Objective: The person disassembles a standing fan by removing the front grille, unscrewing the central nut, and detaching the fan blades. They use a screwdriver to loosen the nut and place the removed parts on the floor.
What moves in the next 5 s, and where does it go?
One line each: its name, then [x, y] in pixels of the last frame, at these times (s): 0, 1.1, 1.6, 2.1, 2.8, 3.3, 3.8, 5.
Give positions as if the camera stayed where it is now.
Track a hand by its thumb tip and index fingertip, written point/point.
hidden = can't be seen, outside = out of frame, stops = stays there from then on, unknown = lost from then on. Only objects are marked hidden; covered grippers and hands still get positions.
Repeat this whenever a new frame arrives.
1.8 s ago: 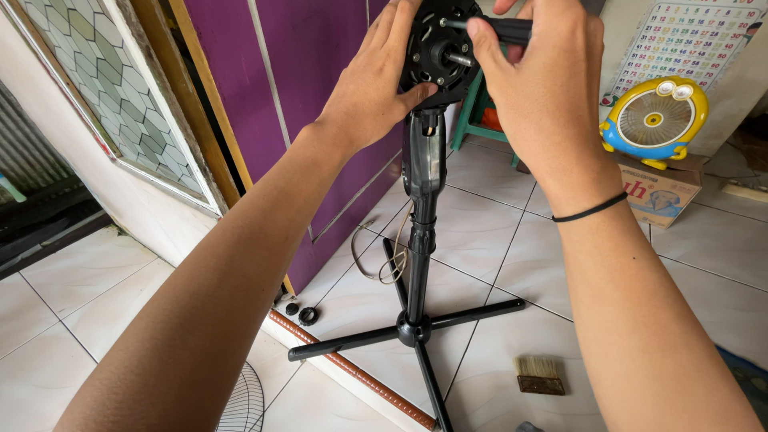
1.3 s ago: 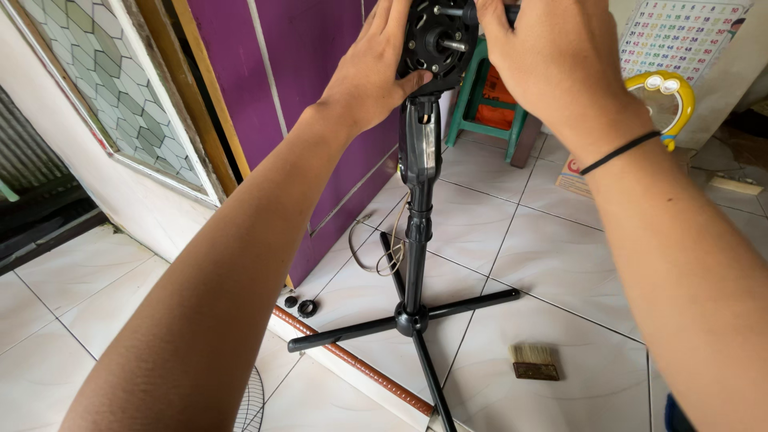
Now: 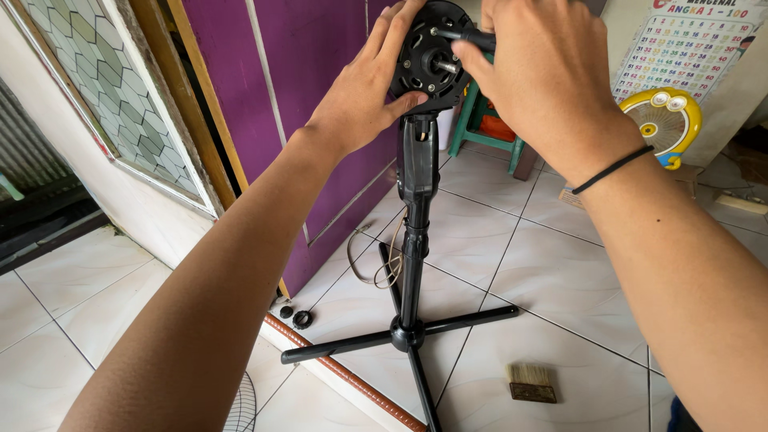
left hand: [425, 105]/outside [423, 103]/outside [424, 103]/[425, 1] [425, 106]/outside [423, 104]/[430, 15] [423, 102]/[430, 14] stops
right hand: [463, 44]/[494, 39] [464, 37]/[485, 36] [450, 38]/[477, 26] [464, 35]/[488, 32] [459, 39]/[472, 23] [461, 40]/[472, 19] [461, 39]/[477, 19] [462, 37]/[474, 26]

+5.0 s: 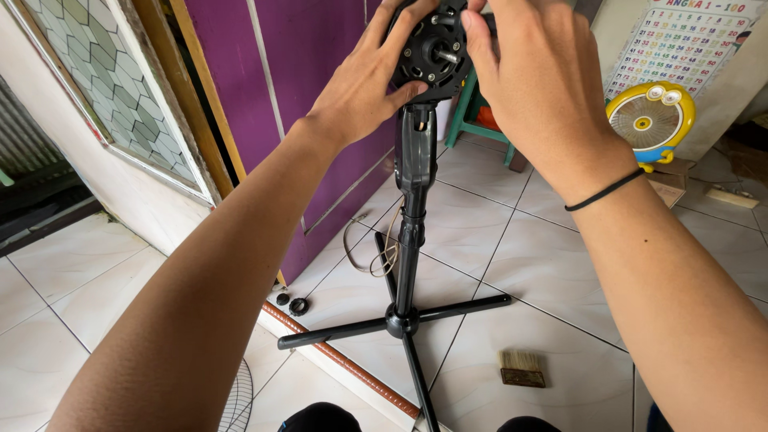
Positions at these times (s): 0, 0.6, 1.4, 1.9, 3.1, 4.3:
left hand: [424, 94]/[429, 0] [429, 94]/outside [427, 93]/outside [427, 90]/outside [431, 92]/outside [428, 93]/outside

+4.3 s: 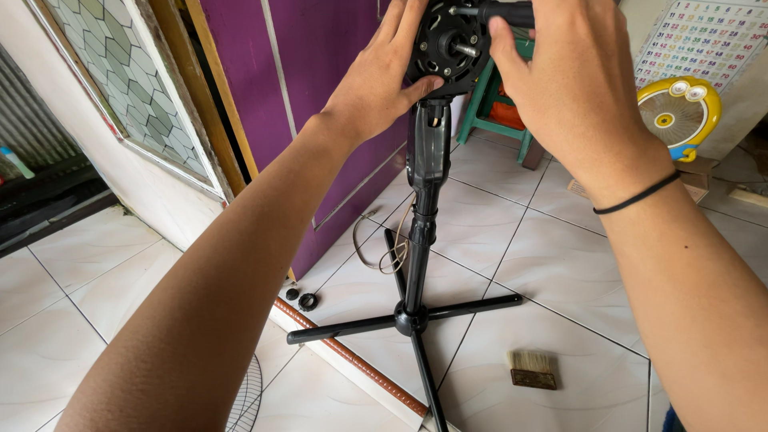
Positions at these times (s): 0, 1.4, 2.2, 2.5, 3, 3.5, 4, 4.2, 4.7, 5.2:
black-handled screwdriver: [503, 13] [509, 22] [510, 16] [510, 12] [513, 6] [504, 26] [522, 28] [529, 21] [529, 26] [517, 24]
right hand: [498, 18]/outside [496, 13]/[512, 2] [497, 14]/[519, 0] [502, 6]/outside outside [504, 13]/[519, 3] [512, 16]/[532, 14] [522, 16]/[538, 7] [522, 7]/[536, 5] [513, 9]/[526, 2]

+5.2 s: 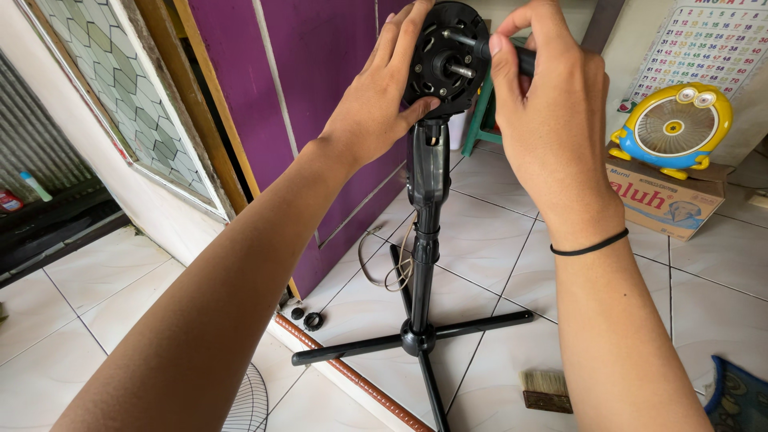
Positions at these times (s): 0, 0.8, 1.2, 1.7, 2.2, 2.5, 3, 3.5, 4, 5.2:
right hand: [493, 39]/[505, 32] [491, 44]/[509, 32] [497, 36]/[511, 37] [498, 45]/[514, 35] [494, 45]/[508, 36] [491, 50]/[506, 38] [493, 47]/[504, 42] [495, 47]/[507, 44] [503, 47]/[512, 51] [506, 50]/[517, 46]

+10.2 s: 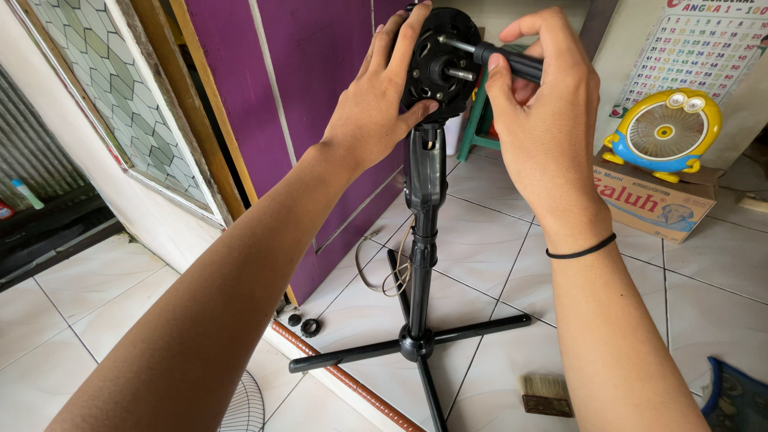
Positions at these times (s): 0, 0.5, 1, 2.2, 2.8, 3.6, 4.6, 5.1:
left hand: [435, 109]/[423, 2] [435, 109]/[425, 2] [435, 111]/[425, 4] [435, 109]/[424, 5] [434, 108]/[424, 4] [436, 109]/[426, 3] [434, 109]/[424, 5] [434, 109]/[437, 23]

